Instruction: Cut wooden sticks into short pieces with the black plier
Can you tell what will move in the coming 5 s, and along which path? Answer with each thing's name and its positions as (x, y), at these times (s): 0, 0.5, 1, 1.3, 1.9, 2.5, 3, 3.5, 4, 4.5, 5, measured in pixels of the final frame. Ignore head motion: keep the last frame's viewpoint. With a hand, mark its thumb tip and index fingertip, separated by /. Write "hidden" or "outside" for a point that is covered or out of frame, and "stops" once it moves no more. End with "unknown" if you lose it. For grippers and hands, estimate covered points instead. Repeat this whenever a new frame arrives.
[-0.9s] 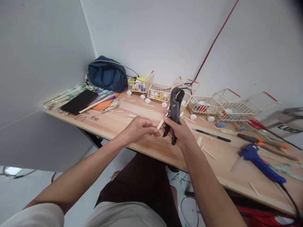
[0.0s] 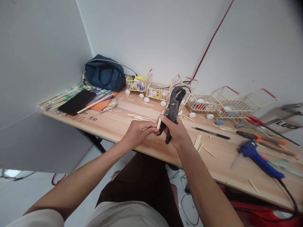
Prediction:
black plier: (173, 110) (173, 109) (170, 109) (168, 110) (164, 127) (158, 126) (156, 126) (154, 127) (151, 127) (141, 120) (164, 110)
short wooden sticks: (160, 122) (159, 122) (157, 121) (156, 121) (150, 117) (148, 121) (148, 122) (147, 123) (145, 124) (135, 118) (137, 117)
left hand: (158, 130)/(160, 132) (160, 125)/(161, 132) (162, 124)/(159, 131) (159, 125)/(154, 133) (147, 122)/(145, 132) (144, 125)/(142, 131) (139, 129)/(140, 133) (135, 131)/(139, 135) (132, 133)/(138, 135) (123, 126)/(128, 128) (139, 120)/(140, 126)
right hand: (160, 115)/(162, 119) (160, 115)/(162, 121) (158, 116)/(160, 120) (157, 118)/(159, 122) (165, 128)/(162, 140) (158, 129)/(159, 141) (156, 131)/(159, 143) (155, 133)/(160, 146) (152, 132)/(159, 148) (143, 126)/(149, 141) (170, 106)/(156, 120)

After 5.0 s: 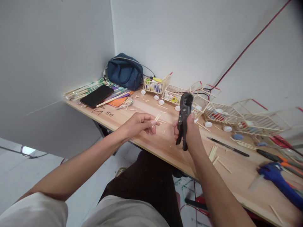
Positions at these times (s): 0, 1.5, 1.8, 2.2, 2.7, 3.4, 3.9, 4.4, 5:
black plier: (184, 115) (244, 118) (234, 116) (228, 115) (208, 112) (204, 113) (198, 113) (197, 114) (201, 113)
short wooden sticks: hidden hidden hidden (166, 104) (185, 120) (183, 114) (185, 116) (183, 127) (185, 125)
left hand: (160, 122)/(158, 128) (181, 114)/(179, 116) (161, 104)/(162, 106) (161, 106)/(162, 107) (188, 124)/(181, 121) (188, 117)/(185, 117) (191, 119)/(185, 120) (189, 130)/(183, 131) (187, 132)/(182, 132)
right hand: (193, 112)/(173, 124) (268, 124)/(223, 118) (253, 120)/(212, 117) (243, 116)/(207, 117) (193, 116)/(191, 118) (191, 115)/(186, 120) (188, 116)/(184, 122) (185, 117)/(187, 125) (187, 117)/(186, 122)

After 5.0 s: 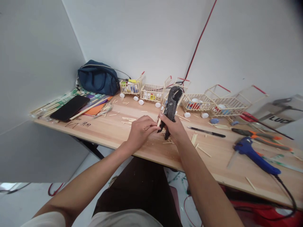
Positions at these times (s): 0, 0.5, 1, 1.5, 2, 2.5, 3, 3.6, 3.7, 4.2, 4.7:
black plier: (171, 107) (171, 106) (170, 106) (169, 106) (170, 106) (172, 106) (168, 108) (167, 108) (168, 108) (166, 110) (159, 127)
short wooden sticks: (160, 121) (159, 122) (159, 122) (159, 123) (160, 123) (160, 122) (158, 122) (156, 121) (156, 121) (148, 114) (147, 119)
left hand: (161, 128)/(159, 129) (161, 131)/(159, 130) (160, 130)/(159, 132) (161, 131)/(159, 133) (161, 130)/(159, 132) (160, 129)/(160, 129) (160, 124)/(158, 131) (161, 123)/(158, 132) (160, 124)/(157, 133) (147, 122)/(144, 131) (145, 124)/(139, 134)
right hand: (159, 113)/(161, 118) (159, 114)/(162, 121) (158, 115)/(160, 122) (157, 116)/(162, 124) (158, 115)/(162, 123) (160, 114)/(162, 121) (157, 116)/(161, 122) (156, 116)/(160, 121) (156, 115)/(159, 121) (158, 115)/(159, 124) (160, 128)/(155, 136)

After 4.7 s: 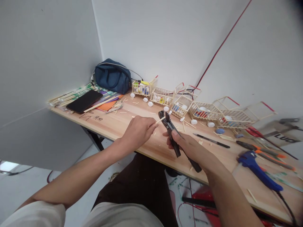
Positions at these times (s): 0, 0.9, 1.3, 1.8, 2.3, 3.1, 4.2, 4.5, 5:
black plier: (170, 129) (166, 132) (167, 132) (168, 132) (167, 130) (152, 126) (145, 121) (145, 122) (146, 115)
short wooden sticks: (160, 120) (158, 123) (159, 122) (159, 123) (158, 123) (146, 122) (137, 117) (138, 118) (138, 109)
left hand: (157, 125)/(151, 133) (146, 128)/(148, 133) (148, 128)/(149, 133) (148, 127)/(148, 133) (146, 128)/(148, 133) (135, 128)/(137, 130) (129, 121)/(130, 124) (129, 123)/(131, 125) (129, 114)/(131, 115)
right hand: (172, 130)/(164, 137) (167, 133)/(160, 141) (170, 133)/(159, 140) (170, 133)/(162, 142) (167, 134)/(165, 146) (151, 128)/(157, 144) (140, 126)/(149, 137) (142, 129)/(149, 138) (141, 119)/(146, 129)

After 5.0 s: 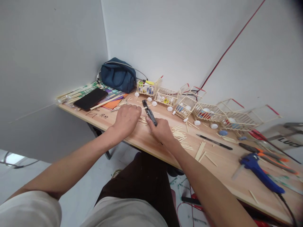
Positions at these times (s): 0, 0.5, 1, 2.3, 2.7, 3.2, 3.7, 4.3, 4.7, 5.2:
black plier: (151, 114) (165, 114) (190, 112) (195, 114) (187, 115) (190, 115) (202, 115) (205, 114) (201, 114) (192, 114)
short wooden sticks: (143, 108) (147, 115) (167, 123) hidden hidden hidden (182, 119) hidden hidden hidden
left hand: (135, 113)/(137, 114) (149, 120)/(146, 127) (169, 127)/(168, 131) (171, 123)/(173, 123) (164, 118)/(167, 118) (174, 118)/(176, 118) (182, 121)/(183, 128) (150, 115)/(153, 115) (142, 117)/(142, 118) (178, 122)/(174, 120)
right hand: (146, 118)/(151, 128) (159, 114)/(157, 123) (181, 114)/(175, 116) (198, 121)/(183, 110) (187, 130)/(180, 114) (181, 129)/(176, 115) (186, 119)/(185, 120) (187, 119)/(188, 122) (185, 119)/(186, 123) (179, 121)/(179, 123)

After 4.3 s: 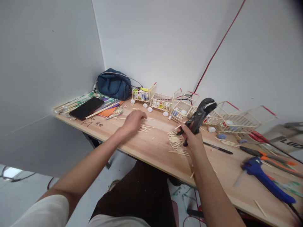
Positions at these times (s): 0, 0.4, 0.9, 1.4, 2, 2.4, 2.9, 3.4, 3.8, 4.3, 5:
black plier: (198, 119) (194, 119) (186, 119) (184, 119) (183, 118) (184, 118) (181, 118) (180, 118) (188, 119) (189, 120) (196, 120)
short wooden sticks: hidden hidden (167, 126) (169, 130) (170, 132) (172, 132) (170, 131) (170, 131) (174, 127) (175, 125) (180, 126)
left hand: (145, 121)/(148, 121) (137, 124)/(138, 124) (172, 127)/(168, 126) (174, 130)/(169, 129) (175, 131)/(169, 129) (174, 127)/(169, 127) (173, 128)/(173, 124) (173, 127)/(173, 125) (174, 127)/(175, 125) (174, 127)/(174, 124) (177, 138)/(175, 135)
right hand: (181, 124)/(183, 127) (179, 125)/(180, 128) (173, 127)/(173, 128) (172, 127)/(172, 127) (172, 128)/(172, 128) (173, 127)/(173, 131) (172, 128)/(173, 129) (171, 129)/(173, 130) (174, 127)/(175, 127) (175, 127)/(175, 125) (181, 124)/(185, 127)

